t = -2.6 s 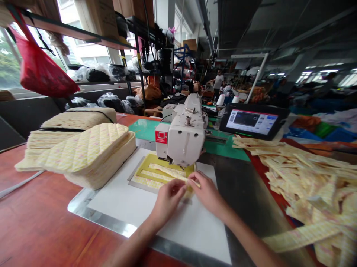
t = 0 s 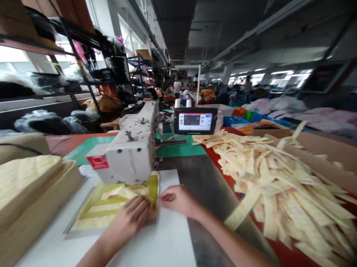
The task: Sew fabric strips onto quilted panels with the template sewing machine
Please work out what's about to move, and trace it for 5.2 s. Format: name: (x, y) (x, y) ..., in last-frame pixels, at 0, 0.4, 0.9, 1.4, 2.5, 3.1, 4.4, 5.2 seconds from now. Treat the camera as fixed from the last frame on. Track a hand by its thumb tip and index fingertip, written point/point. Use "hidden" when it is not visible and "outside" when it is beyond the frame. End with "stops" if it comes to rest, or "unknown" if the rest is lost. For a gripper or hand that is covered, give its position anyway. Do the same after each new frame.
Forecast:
left hand: (151, 211)/(154, 210) (148, 198)/(146, 200) (149, 197)/(147, 198) (144, 195)/(149, 194) (147, 201)/(149, 202) (149, 204)/(149, 207) (145, 200)/(148, 201) unknown
right hand: (159, 206)/(159, 201) (161, 199)/(160, 201) (162, 199)/(160, 201) (162, 199)/(159, 201) (148, 202)/(150, 203) (148, 216)/(155, 210) (150, 208)/(158, 212) unknown

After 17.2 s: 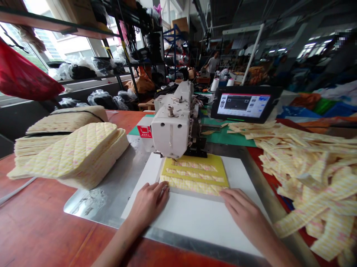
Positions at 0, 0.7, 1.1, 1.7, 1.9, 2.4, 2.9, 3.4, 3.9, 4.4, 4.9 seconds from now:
yellow fabric strip: (301, 216) (301, 216) (269, 207) (206, 252) (211, 250) (227, 253) (265, 224) (205, 172) (198, 171) (203, 170) (202, 169)
right hand: (228, 201)/(218, 196) (270, 219)/(257, 216) (277, 211)/(269, 214) (195, 212)/(194, 212) (200, 206)/(200, 200) (206, 203)/(206, 206) (198, 187)/(192, 186) (179, 169)/(175, 170) (178, 176)/(171, 165) (182, 174)/(174, 167) (192, 176)/(183, 168)

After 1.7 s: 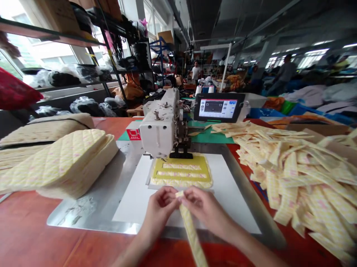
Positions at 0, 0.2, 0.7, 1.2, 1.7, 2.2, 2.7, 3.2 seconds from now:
yellow fabric strip: (191, 231) (195, 229) (207, 228) (232, 198) (190, 167) (184, 167) (188, 165) (187, 165)
left hand: (182, 197)/(179, 195) (186, 195)/(184, 193) (190, 199)/(188, 200) (183, 195)/(176, 193) (162, 197)/(163, 199) (160, 196)/(163, 194) (162, 175)/(167, 169) (165, 173)/(167, 173)
right hand: (182, 201)/(182, 203) (186, 195)/(186, 192) (192, 193)/(192, 196) (184, 180)/(179, 181) (169, 168)/(165, 170) (168, 175)/(161, 166) (171, 173)/(164, 167) (180, 174)/(172, 167)

